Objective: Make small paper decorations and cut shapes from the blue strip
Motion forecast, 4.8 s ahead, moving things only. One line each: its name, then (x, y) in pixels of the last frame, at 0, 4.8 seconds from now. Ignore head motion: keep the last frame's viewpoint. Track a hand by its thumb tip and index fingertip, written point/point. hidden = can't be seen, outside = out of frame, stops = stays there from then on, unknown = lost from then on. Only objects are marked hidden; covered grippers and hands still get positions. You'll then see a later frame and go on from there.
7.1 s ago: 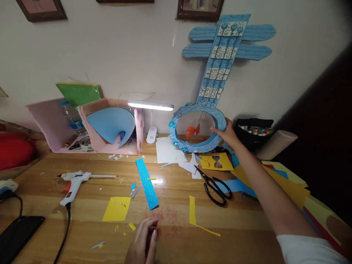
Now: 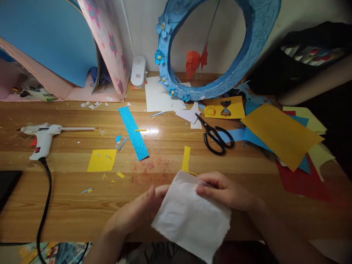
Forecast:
white tissue sheet: (191, 216) (157, 175)
black scissors: (215, 135) (196, 216)
left hand: (159, 188)/(185, 192) (167, 175)/(157, 163)
right hand: (195, 189)/(194, 199) (215, 218)/(186, 222)

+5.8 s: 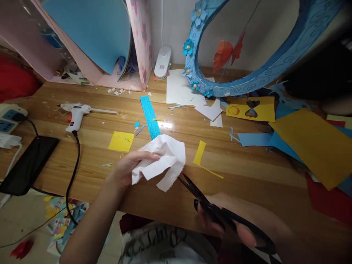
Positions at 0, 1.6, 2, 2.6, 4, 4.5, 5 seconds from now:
white tissue sheet: (162, 160) (161, 150) (210, 135) (267, 127) stops
black scissors: (217, 215) (223, 199) (241, 201) (279, 147) (237, 145) stops
small white tissue strip: hidden (164, 181) (164, 181) (164, 181) hidden hidden (182, 167)
white marker with yellow end: hidden hidden hidden hidden hidden outside (293, 107)
left hand: (160, 160)/(162, 158) (164, 149)/(164, 141) (224, 138)/(221, 132) (177, 165)/(180, 163) unknown
right hand: (257, 240)/(213, 231) (268, 205)/(218, 212) (297, 215)/(233, 214) (260, 136)/(252, 148) unknown

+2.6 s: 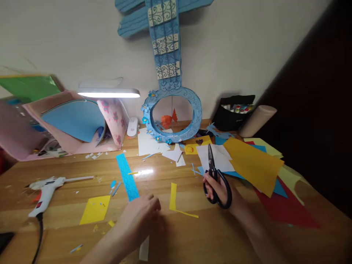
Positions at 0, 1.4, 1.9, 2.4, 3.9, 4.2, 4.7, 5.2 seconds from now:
black scissors: (215, 178) (200, 181) stops
small white tissue strip: (144, 249) hidden hidden (155, 220) (158, 223) stops
white marker with yellow end: hidden hidden (225, 105) (199, 157) (196, 226) (198, 226) (196, 226) (195, 227)

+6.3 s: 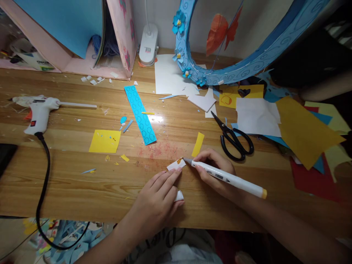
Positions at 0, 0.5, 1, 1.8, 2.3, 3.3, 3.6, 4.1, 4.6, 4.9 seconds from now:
white marker with yellow end: (227, 178) (228, 179) (225, 183) (230, 179) (230, 181) (231, 180) (233, 180) (233, 180) (226, 186) (225, 186)
right hand: (196, 166)/(195, 164) (196, 166)/(196, 164) (194, 172)/(193, 169) (197, 167)/(196, 164) (197, 168)/(197, 166) (199, 168)/(197, 167) (198, 167)/(197, 166) (199, 167)/(198, 167) (196, 175)/(195, 172) (195, 173)/(194, 171)

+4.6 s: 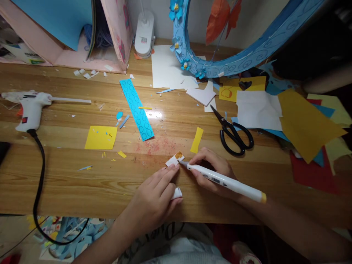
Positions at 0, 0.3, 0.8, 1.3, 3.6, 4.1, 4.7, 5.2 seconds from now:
white marker with yellow end: (224, 181) (224, 181) (228, 178) (228, 178) hidden (210, 155) (220, 149) (228, 145)
left hand: (179, 195)/(176, 190) (179, 194)/(176, 191) (180, 194)/(175, 190) (180, 193)/(175, 190) (190, 188)/(184, 178) (191, 177)/(187, 172) (191, 179)/(187, 175) (187, 174)/(185, 165)

